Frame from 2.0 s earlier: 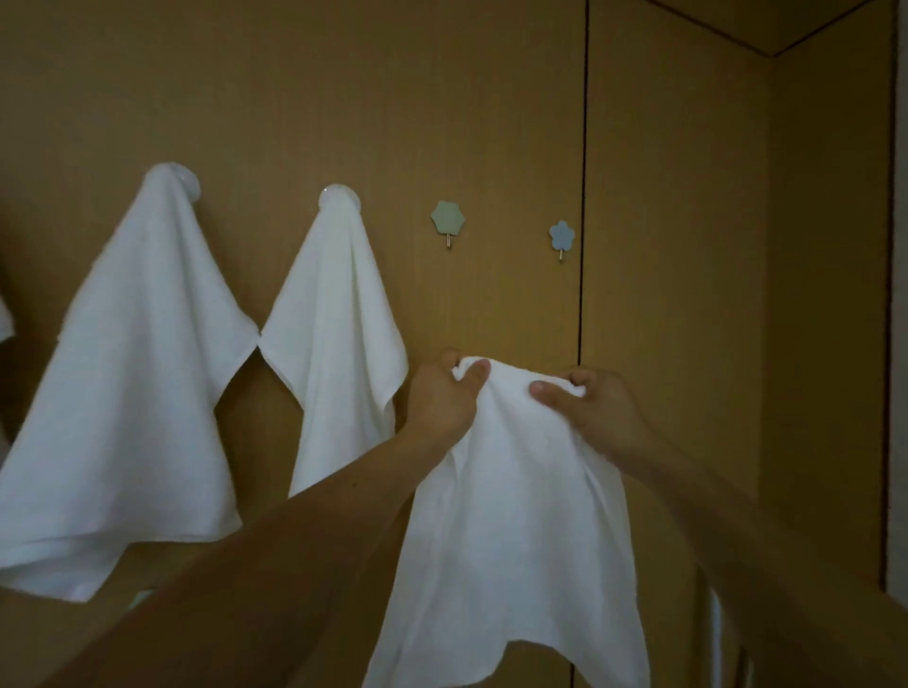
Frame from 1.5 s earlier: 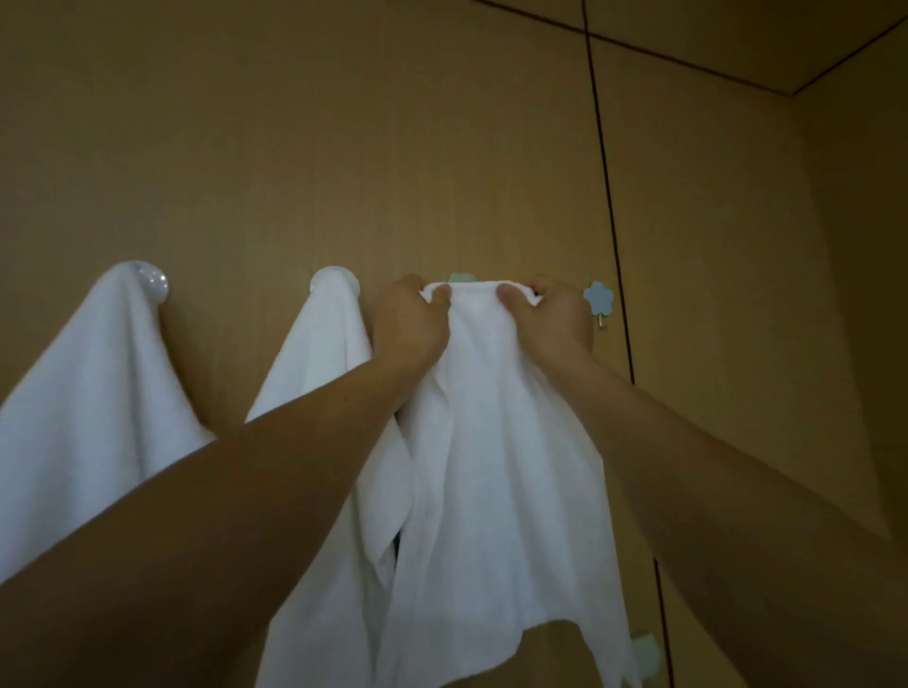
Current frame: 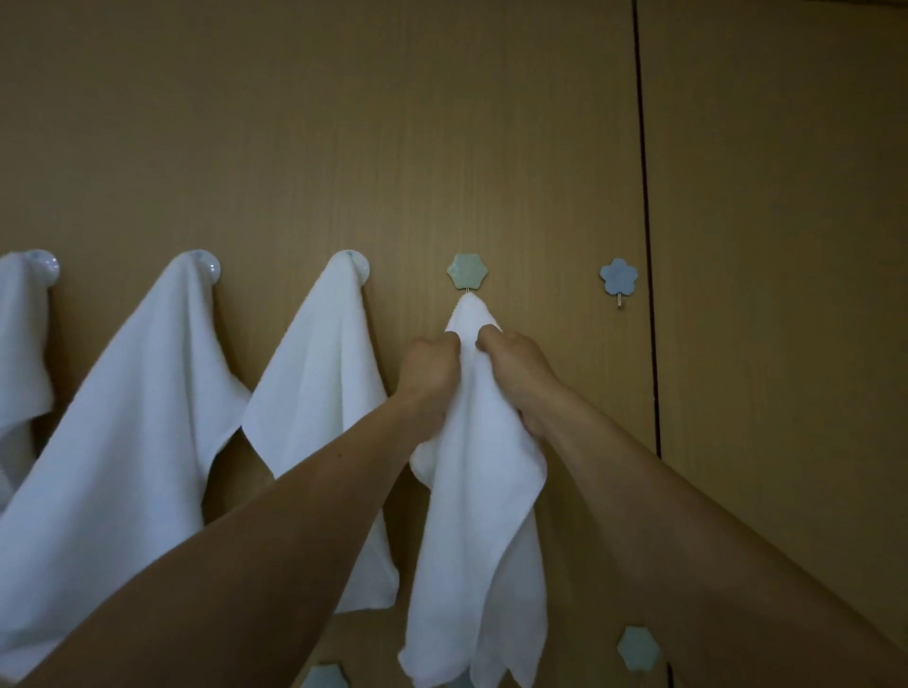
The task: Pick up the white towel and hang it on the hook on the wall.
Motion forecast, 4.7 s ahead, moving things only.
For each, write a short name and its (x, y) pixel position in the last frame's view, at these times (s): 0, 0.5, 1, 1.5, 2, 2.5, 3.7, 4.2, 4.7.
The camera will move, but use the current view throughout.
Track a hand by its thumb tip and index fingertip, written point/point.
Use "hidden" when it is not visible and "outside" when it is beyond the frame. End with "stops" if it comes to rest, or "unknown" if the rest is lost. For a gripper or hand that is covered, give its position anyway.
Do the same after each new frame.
white towel with frayed edge: (477, 489) (483, 486) (492, 478) stops
left hand: (447, 343)/(461, 360) (452, 452)/(453, 475) outside/(461, 683) unknown
right hand: (480, 339)/(476, 350) (481, 435)/(513, 427) outside/(578, 678) unknown

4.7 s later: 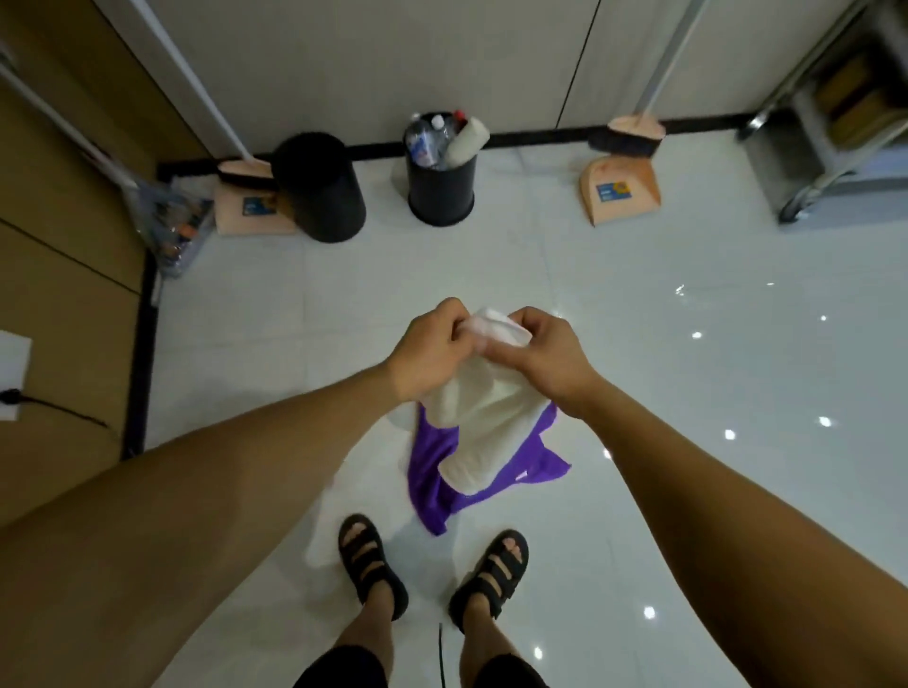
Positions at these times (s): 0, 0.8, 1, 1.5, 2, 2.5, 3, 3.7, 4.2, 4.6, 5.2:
white towel: (485, 400) (365, 97) (328, 195) outside outside outside outside outside outside outside hidden
right hand: (474, 342)/(496, 339) outside outside outside unknown

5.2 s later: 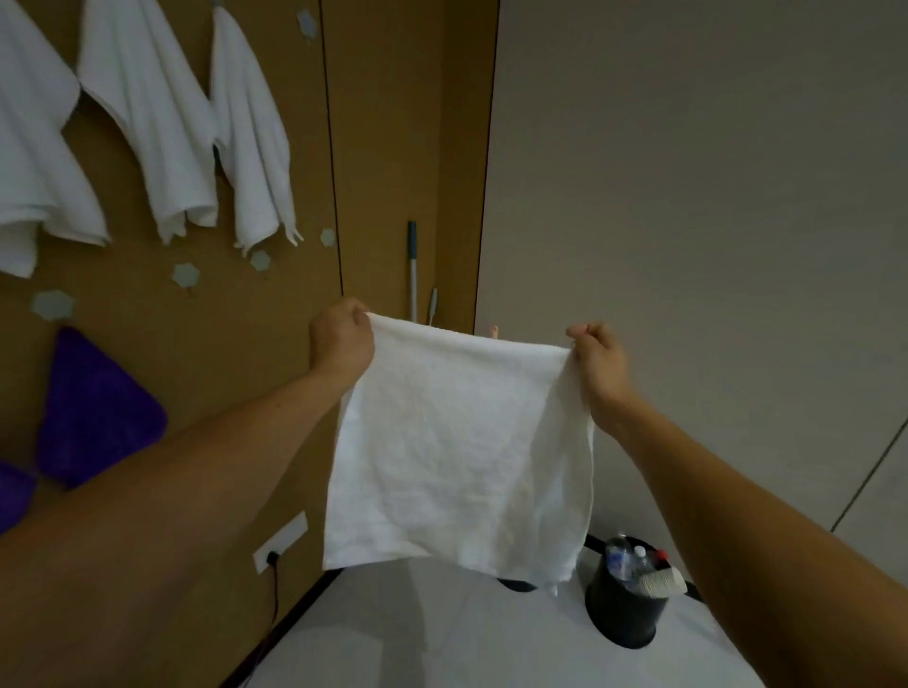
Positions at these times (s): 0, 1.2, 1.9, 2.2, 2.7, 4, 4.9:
white towel: (461, 451) (355, 293) (340, 164) (321, 140) (324, 153) (330, 165) (331, 159)
left hand: (349, 308)/(365, 317) (313, 193)/(310, 197) (317, 55)/(313, 65) (294, 6)/(283, 2) (306, 64)/(288, 41) (325, 102)/(316, 114) (329, 267)/(304, 257)
right hand: (568, 339)/(566, 336) (359, 215)/(367, 219) (357, 75)/(363, 80) (334, 25)/(339, 26) (324, 52)/(336, 42) (325, 102)/(325, 100) (347, 241)/(359, 242)

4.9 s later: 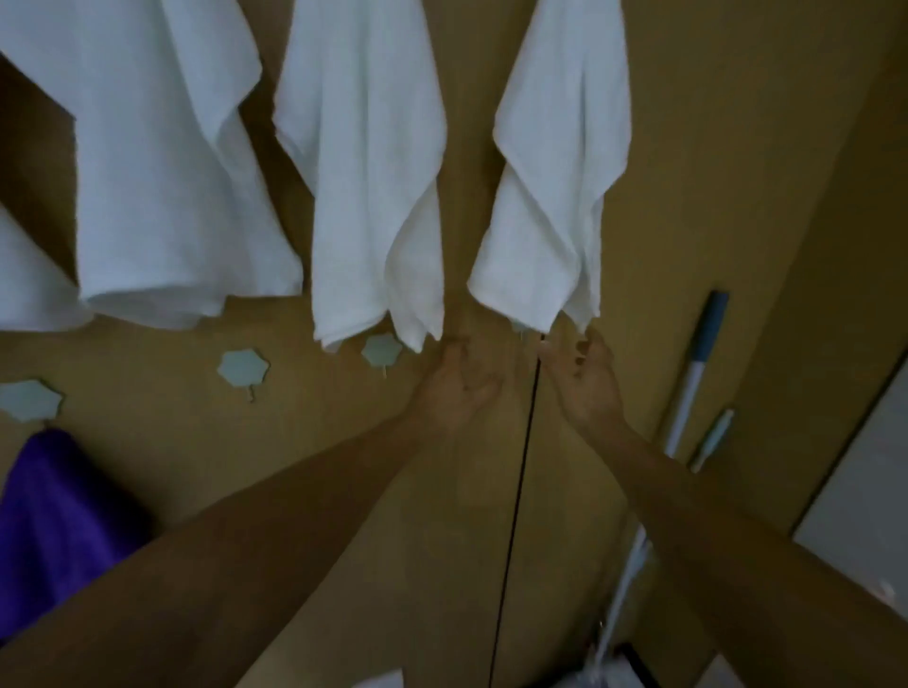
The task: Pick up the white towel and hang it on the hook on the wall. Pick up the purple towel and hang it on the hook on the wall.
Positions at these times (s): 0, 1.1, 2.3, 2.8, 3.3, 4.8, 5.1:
left hand: (496, 378)/(465, 344) outside outside outside unknown
right hand: (542, 339)/(578, 330) outside outside outside unknown

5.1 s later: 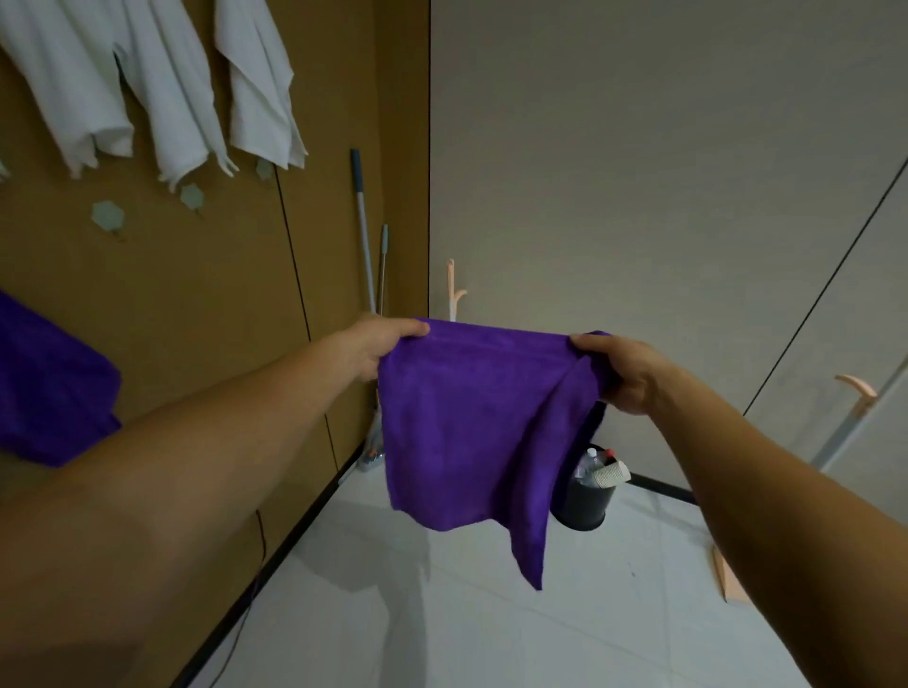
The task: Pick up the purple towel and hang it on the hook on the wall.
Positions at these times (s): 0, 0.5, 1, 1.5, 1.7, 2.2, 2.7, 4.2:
purple towel: (482, 426) (487, 409) (476, 416) (466, 417) (461, 418) (397, 410) (241, 376) (158, 282)
left hand: (435, 334)/(424, 339) (389, 275)/(399, 305) (360, 289)/(365, 301) (329, 311)/(327, 307) (304, 329)/(320, 314) (253, 338)/(239, 356) (100, 293)/(101, 285) (79, 250)/(63, 268)
right hand: (565, 346)/(566, 348) (584, 302)/(585, 318) (593, 339)/(610, 352) (575, 326)/(582, 322) (547, 334)/(557, 318) (482, 302)/(490, 305) (266, 297)/(278, 296) (139, 233)/(150, 242)

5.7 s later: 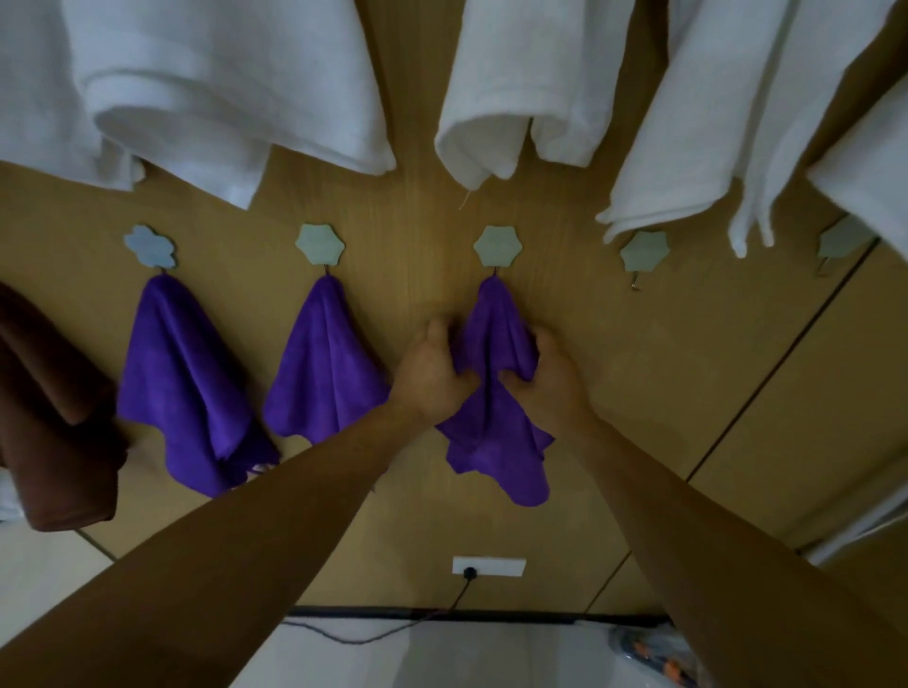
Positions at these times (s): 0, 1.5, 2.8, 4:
purple towel: (495, 390) (487, 428) stops
left hand: (470, 371)/(454, 323) outside outside unknown
right hand: (503, 367)/(519, 324) outside outside unknown

